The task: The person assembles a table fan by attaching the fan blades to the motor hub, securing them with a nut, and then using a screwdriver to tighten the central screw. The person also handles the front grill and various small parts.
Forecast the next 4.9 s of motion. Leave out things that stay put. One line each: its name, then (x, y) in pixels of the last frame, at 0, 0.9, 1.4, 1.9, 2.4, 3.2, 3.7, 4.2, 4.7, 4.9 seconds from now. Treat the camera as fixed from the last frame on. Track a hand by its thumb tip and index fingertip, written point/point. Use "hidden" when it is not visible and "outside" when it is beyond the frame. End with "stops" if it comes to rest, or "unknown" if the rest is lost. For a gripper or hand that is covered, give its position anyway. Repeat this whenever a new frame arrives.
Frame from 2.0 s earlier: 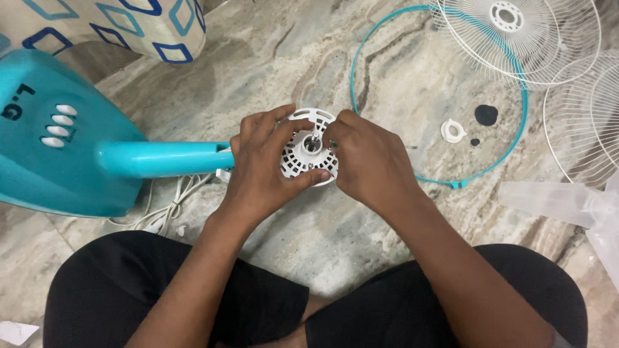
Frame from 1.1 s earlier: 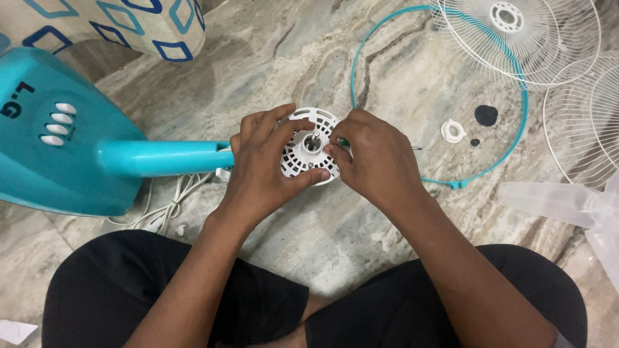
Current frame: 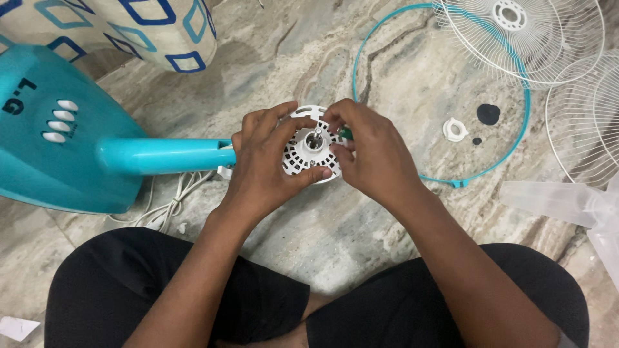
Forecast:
green-handled screwdriver: (347, 133) (381, 127) (445, 105) (435, 105) (409, 115) (486, 103) (532, 106) (522, 128) (515, 115) (512, 109)
small metal screw: hidden (343, 131) (403, 114) hidden hidden hidden hidden hidden (398, 123) (398, 123)
left hand: (329, 183)/(313, 129) (330, 151)/(319, 119) (401, 128)/(405, 107) (412, 118)/(412, 115) (388, 131)/(398, 121) (412, 128)/(411, 121) (424, 130)/(425, 122) (435, 152)/(432, 143) (442, 181)/(441, 177) (443, 166)/(444, 164)
right hand: (333, 146)/(329, 116) (348, 135)/(345, 129) (408, 119)/(404, 113) (413, 123)/(420, 120) (400, 132)/(402, 124) (469, 119)/(466, 120) (505, 121)/(511, 119) (508, 147)/(506, 142) (499, 150)/(495, 147) (492, 123)/(488, 119)

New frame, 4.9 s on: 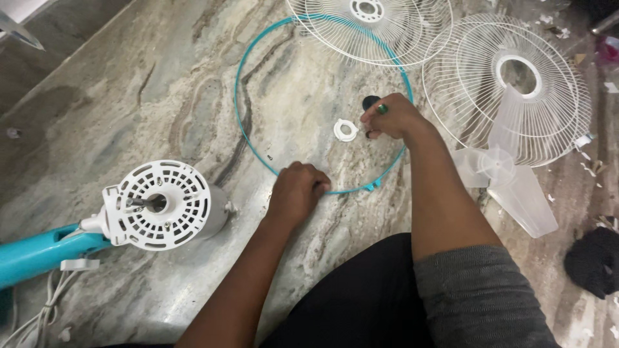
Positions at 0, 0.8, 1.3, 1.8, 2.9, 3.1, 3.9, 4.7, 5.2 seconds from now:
green-handled screwdriver: (381, 109) (266, 145) (276, 140) (283, 125) (143, 219) (134, 220) (133, 227) (106, 241) (125, 233)
small metal screw: (270, 158) (257, 157) hidden hidden hidden hidden hidden hidden hidden
left hand: (326, 188)/(327, 186) (247, 159)/(239, 139) (259, 153)/(239, 138) (274, 137)/(265, 123) (174, 272)/(120, 201) (172, 273)/(126, 202) (174, 276)/(135, 209) stops
right hand: (369, 126)/(365, 123) (269, 160)/(266, 154) (277, 159)/(275, 151) (276, 136)/(275, 120) (128, 236)/(129, 206) (123, 240)/(122, 214) (126, 243)/(116, 225) (84, 260)/(75, 233) (114, 246)/(102, 232)

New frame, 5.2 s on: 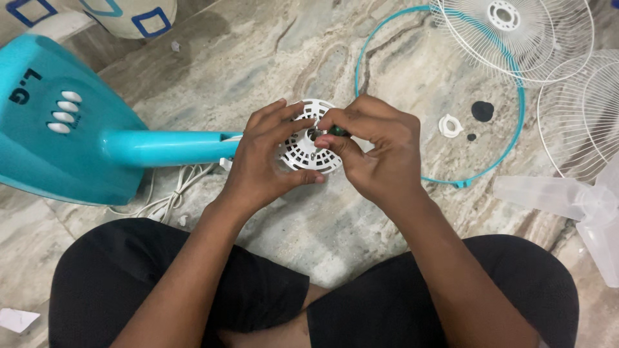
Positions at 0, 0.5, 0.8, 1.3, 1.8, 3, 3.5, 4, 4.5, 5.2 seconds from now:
green-handled screwdriver: (335, 130) (327, 136) (333, 136) (331, 130) (336, 134) (329, 133) (332, 129) (334, 127) (334, 128) (353, 121)
left hand: (321, 186)/(313, 123) (320, 188)/(312, 123) (321, 183)/(303, 140) (321, 186)/(322, 150) (322, 185)/(320, 151) (321, 186)/(318, 151) (320, 188)/(318, 153) (320, 189)/(318, 152) (320, 188)/(316, 153) (313, 164)/(317, 152)
right hand: (319, 139)/(323, 123) (315, 143)/(305, 113) (312, 152)/(314, 119) (328, 140)/(329, 121) (317, 145)/(327, 122) (333, 132)/(318, 112) (336, 124)/(327, 103) (338, 126)/(334, 95) (330, 133)/(327, 99) (354, 112)/(343, 89)

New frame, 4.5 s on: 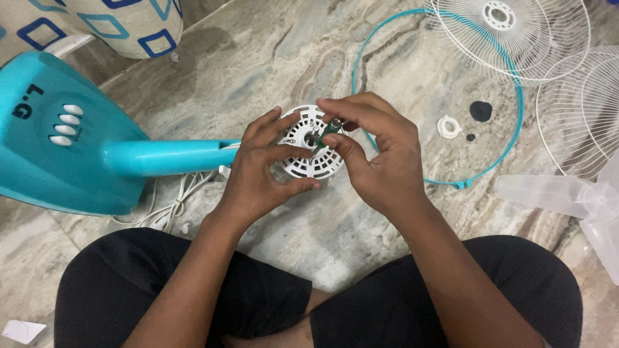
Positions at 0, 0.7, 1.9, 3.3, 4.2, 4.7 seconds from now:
green-handled screwdriver: (327, 134) (345, 127) (344, 133) (470, 108) (414, 116) (408, 114)
small metal screw: hidden hidden hidden (427, 114) (399, 126) (395, 124)
left hand: (317, 193)/(312, 159) (309, 170)/(312, 157) (310, 163)/(308, 155) (422, 111)/(421, 113) (384, 120)/(385, 118) (383, 118)/(387, 111)
right hand: (323, 139)/(318, 107) (345, 118)/(334, 97) (343, 117)/(327, 101) (432, 120)/(431, 112) (405, 130)/(404, 127) (400, 126)/(399, 123)

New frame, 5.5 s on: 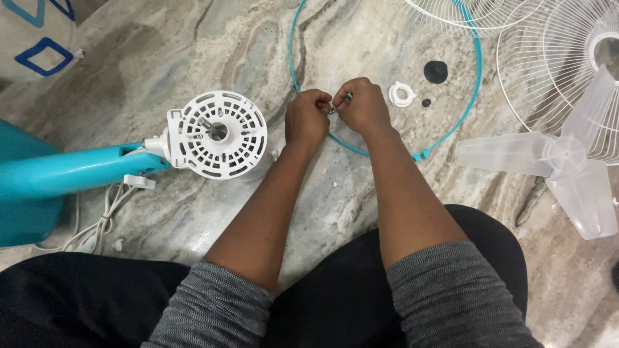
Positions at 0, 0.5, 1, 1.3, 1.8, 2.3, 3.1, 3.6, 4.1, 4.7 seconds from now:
green-handled screwdriver: (349, 97) (364, 86) (360, 91) (334, 91) (259, 78) (197, 100) (188, 111) (181, 112) (166, 114) (175, 114)
left hand: (323, 109)/(327, 100) (331, 101)/(328, 94) (343, 129)/(342, 114) (277, 144)/(266, 133) (201, 149)/(178, 117) (226, 189)/(196, 122) (215, 197)/(194, 135) (216, 198)/(194, 133) (216, 198)/(193, 129) (216, 198)/(196, 135)
right hand: (339, 105)/(338, 104) (357, 96)/(350, 83) (349, 77)/(356, 58) (330, 75)/(342, 60) (242, 78)/(274, 48) (176, 114)/(192, 84) (173, 126)/(182, 98) (161, 131)/(178, 103) (144, 129)/(164, 106) (195, 120)/(154, 110)

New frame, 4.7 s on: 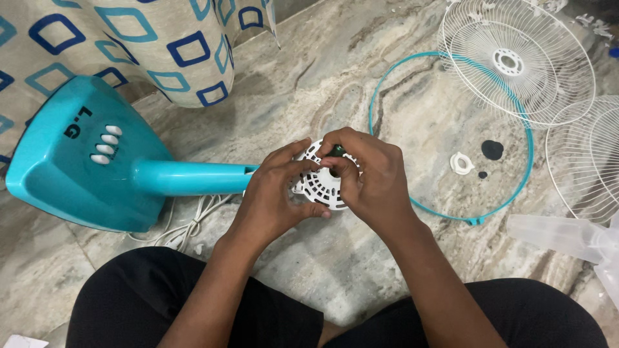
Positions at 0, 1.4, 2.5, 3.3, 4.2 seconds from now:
right hand: (346, 158)/(325, 147) (322, 157)/(313, 128) (311, 171)/(315, 136) (318, 162)/(317, 139) (332, 144)/(327, 124)

